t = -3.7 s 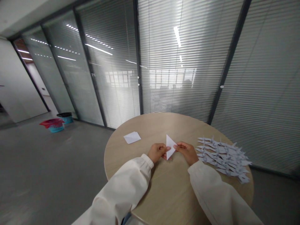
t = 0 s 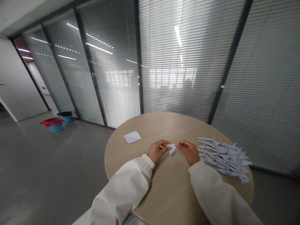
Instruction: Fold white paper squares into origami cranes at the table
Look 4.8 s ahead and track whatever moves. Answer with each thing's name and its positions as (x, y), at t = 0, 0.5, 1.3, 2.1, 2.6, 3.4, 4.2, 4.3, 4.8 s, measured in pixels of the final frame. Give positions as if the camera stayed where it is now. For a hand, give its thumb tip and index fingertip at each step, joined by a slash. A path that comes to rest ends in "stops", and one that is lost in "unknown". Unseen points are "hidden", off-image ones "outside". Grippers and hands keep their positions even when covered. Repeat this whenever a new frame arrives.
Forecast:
white origami paper: (172, 149) (170, 151) (174, 153) (175, 153) (176, 156) (175, 156) (174, 150) stops
left hand: (170, 147)/(170, 143) (171, 147)/(171, 147) (175, 152)/(173, 156) (174, 151)/(171, 157) (173, 151)/(169, 158) (173, 150)/(170, 157) (171, 147)/(172, 151) (172, 149)/(172, 144) (171, 150)/(173, 147)
right hand: (177, 145)/(176, 144) (174, 148)/(173, 147) (175, 147)/(174, 148) (174, 148)/(174, 150) (174, 149)/(173, 152) (173, 150)/(174, 153) (175, 146)/(176, 148) (176, 145)/(176, 148) (178, 143)/(176, 149)

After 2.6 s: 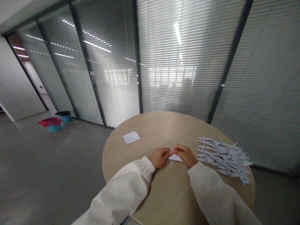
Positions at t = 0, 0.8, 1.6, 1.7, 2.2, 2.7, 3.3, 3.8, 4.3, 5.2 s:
white origami paper: (175, 158) (175, 158) (173, 152) (175, 151) (175, 150) (171, 145) (169, 148) (169, 150) (170, 149) (172, 146)
left hand: (173, 152)/(169, 160) (173, 152)/(169, 159) (170, 149)/(171, 152) (171, 151)/(172, 146) (170, 152)/(173, 148) (167, 146)/(169, 145) (169, 148)/(168, 148) (170, 148)/(167, 148) (170, 149)/(167, 148) (166, 145)/(165, 145)
right hand: (173, 151)/(173, 153) (173, 151)/(174, 155) (175, 147)/(175, 150) (176, 147)/(176, 149) (178, 144)/(176, 151) (177, 146)/(174, 145) (171, 152)/(171, 147) (171, 154)/(170, 148) (174, 150)/(173, 146) (180, 144)/(182, 143)

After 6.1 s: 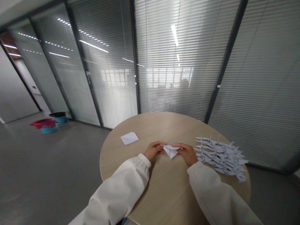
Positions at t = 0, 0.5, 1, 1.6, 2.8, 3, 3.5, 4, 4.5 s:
white origami paper: (171, 151) (167, 151) (168, 151) (166, 150) (165, 148) (166, 148) (169, 147) (172, 150) (173, 152)
left hand: (165, 146)/(167, 144) (166, 146)/(165, 144) (168, 149)/(168, 146) (166, 145)/(165, 146) (163, 143)/(162, 143) (164, 144)/(163, 144) (160, 139)/(159, 141) (166, 153)/(170, 141) (173, 164)/(175, 147)
right hand: (176, 149)/(172, 146) (177, 150)/(169, 146) (171, 150)/(170, 149) (173, 148)/(171, 148) (177, 145)/(176, 141) (176, 146)/(174, 148) (179, 143)/(178, 146) (180, 145)/(180, 149) (180, 145)/(181, 149)

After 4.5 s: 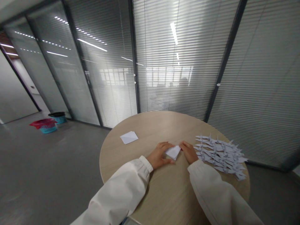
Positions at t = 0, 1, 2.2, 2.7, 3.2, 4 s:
white origami paper: (173, 152) (165, 148) (168, 143) (167, 143) (169, 146) (170, 146)
left hand: (174, 164)/(175, 146) (165, 148)/(165, 148) (165, 145)/(166, 140) (169, 149)/(167, 145) (167, 147)/(164, 147) (159, 138)/(160, 139)
right hand: (181, 145)/(181, 149) (169, 155)/(168, 147) (176, 146)/(174, 145) (173, 149)/(174, 149) (171, 153)/(173, 146) (172, 152)/(173, 146)

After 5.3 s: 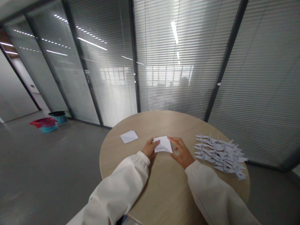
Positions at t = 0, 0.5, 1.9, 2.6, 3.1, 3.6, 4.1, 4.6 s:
white origami paper: (163, 144) (165, 147) (169, 146) (168, 146) (168, 146) (168, 147) (169, 152) (169, 147)
left hand: (161, 142)/(160, 140) (164, 144)/(163, 142) (168, 147)/(166, 140) (167, 145)/(166, 142) (167, 145)/(166, 143) (167, 145)/(166, 143) (170, 151)/(169, 146) (168, 149)/(164, 139)
right hand: (173, 154)/(168, 138) (169, 152)/(168, 149) (172, 147)/(172, 143) (172, 147)/(172, 144) (172, 146)/(172, 144) (172, 147)/(172, 144) (171, 149)/(170, 150) (172, 147)/(171, 147)

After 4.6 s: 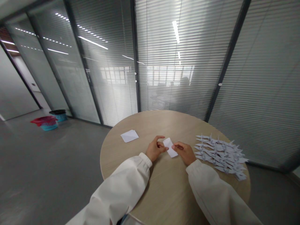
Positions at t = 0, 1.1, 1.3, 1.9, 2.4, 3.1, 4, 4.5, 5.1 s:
left hand: (168, 149)/(165, 139) (167, 144)/(165, 146) (167, 144)/(164, 147) (165, 141)/(164, 147) (168, 145)/(166, 150) (170, 147)/(167, 153) (169, 145)/(169, 155) (169, 145)/(167, 156) (167, 144)/(164, 151)
right hand: (173, 147)/(172, 147) (171, 150)/(171, 150) (171, 150)/(171, 150) (170, 152)/(170, 153) (172, 149)/(171, 149) (172, 147)/(172, 149) (174, 144)/(173, 145) (175, 143)/(174, 144) (172, 146)/(172, 147)

